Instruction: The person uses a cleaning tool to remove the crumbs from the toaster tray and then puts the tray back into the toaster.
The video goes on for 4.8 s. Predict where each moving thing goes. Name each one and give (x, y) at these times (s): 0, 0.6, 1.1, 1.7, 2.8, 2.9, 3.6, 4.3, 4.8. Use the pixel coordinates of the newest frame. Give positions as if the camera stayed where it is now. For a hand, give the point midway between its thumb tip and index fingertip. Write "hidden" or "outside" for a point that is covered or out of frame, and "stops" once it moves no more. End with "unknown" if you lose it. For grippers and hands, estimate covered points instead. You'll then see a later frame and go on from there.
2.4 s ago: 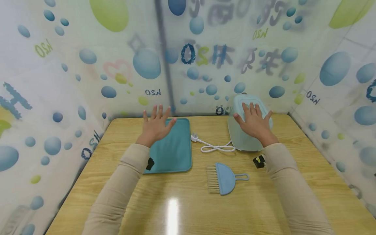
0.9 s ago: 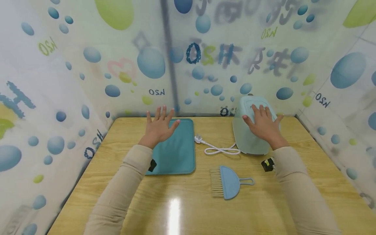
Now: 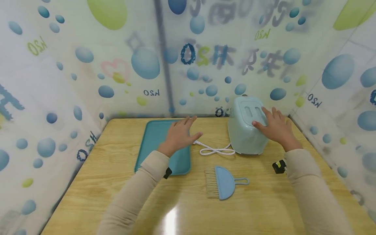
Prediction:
left hand: (196, 125) (211, 130) (218, 129) (228, 127) (239, 125) (239, 125) (236, 125) (232, 124) (230, 131)
right hand: (255, 114) (254, 119) (255, 120) (256, 120) (257, 120) (257, 120) (254, 121) (249, 122) (249, 122)

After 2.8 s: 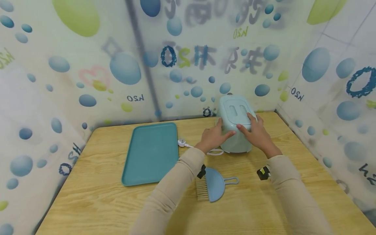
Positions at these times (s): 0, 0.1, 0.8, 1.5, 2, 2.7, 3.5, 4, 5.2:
left hand: (224, 124) (224, 124) (221, 124) (217, 124) (215, 131) (221, 148) (223, 147) (224, 143) (226, 148)
right hand: (241, 118) (241, 118) (238, 119) (234, 121) (233, 121) (233, 121) (233, 122) (233, 123) (228, 127)

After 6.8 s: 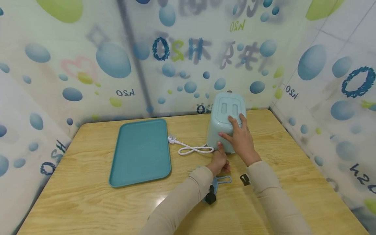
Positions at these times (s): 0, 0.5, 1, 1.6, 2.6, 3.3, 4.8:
metal crumb tray: hidden hidden (224, 153) (225, 155) (223, 155) (222, 157) (221, 161)
left hand: (220, 149) (220, 150) (220, 152) (218, 153) (216, 156) (220, 161) (217, 166)

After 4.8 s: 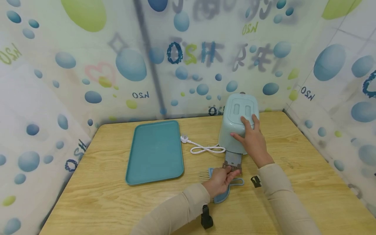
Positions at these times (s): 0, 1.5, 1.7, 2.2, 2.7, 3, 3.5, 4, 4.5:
metal crumb tray: (233, 162) (233, 166) (233, 167) (233, 169) (233, 170) (233, 173) (233, 176) (231, 176) (229, 174)
left hand: (230, 167) (229, 175) (229, 176) (229, 181) (229, 183) (229, 186) (227, 189) (224, 190) (221, 190)

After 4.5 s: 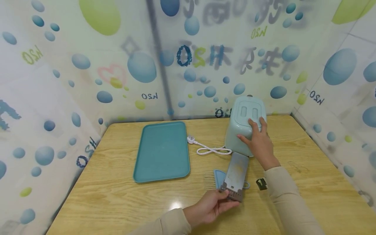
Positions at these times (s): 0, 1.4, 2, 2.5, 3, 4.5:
metal crumb tray: (236, 176) (223, 172) (222, 175) (218, 172) (210, 167) (201, 167)
left hand: (228, 190) (210, 186) (206, 185) (199, 181) (192, 176) (183, 176)
right hand: (242, 127) (242, 128) (242, 127) (242, 128) (242, 127) (235, 157)

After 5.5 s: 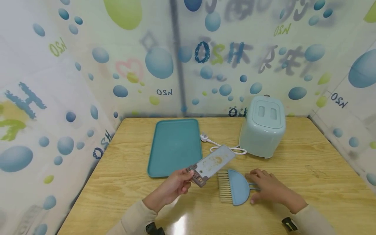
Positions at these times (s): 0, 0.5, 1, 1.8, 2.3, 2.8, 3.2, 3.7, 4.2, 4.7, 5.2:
metal crumb tray: (211, 164) (207, 165) (203, 165) (201, 166) (197, 165) (190, 162) (188, 161) (183, 159) (180, 158) (174, 158) (173, 158)
small blue hand brush: (236, 187) (235, 186) (235, 187) (239, 185) (246, 189) (246, 183) (240, 174) (237, 168) (225, 155) (216, 147) (208, 143)
left hand: (193, 173) (191, 173) (187, 173) (184, 174) (181, 174) (173, 173) (171, 172) (167, 170) (163, 170) (159, 170) (159, 169)
right hand: (244, 189) (243, 187) (246, 188) (249, 178) (252, 166) (254, 160) (248, 162) (243, 151) (235, 137) (226, 128) (217, 125)

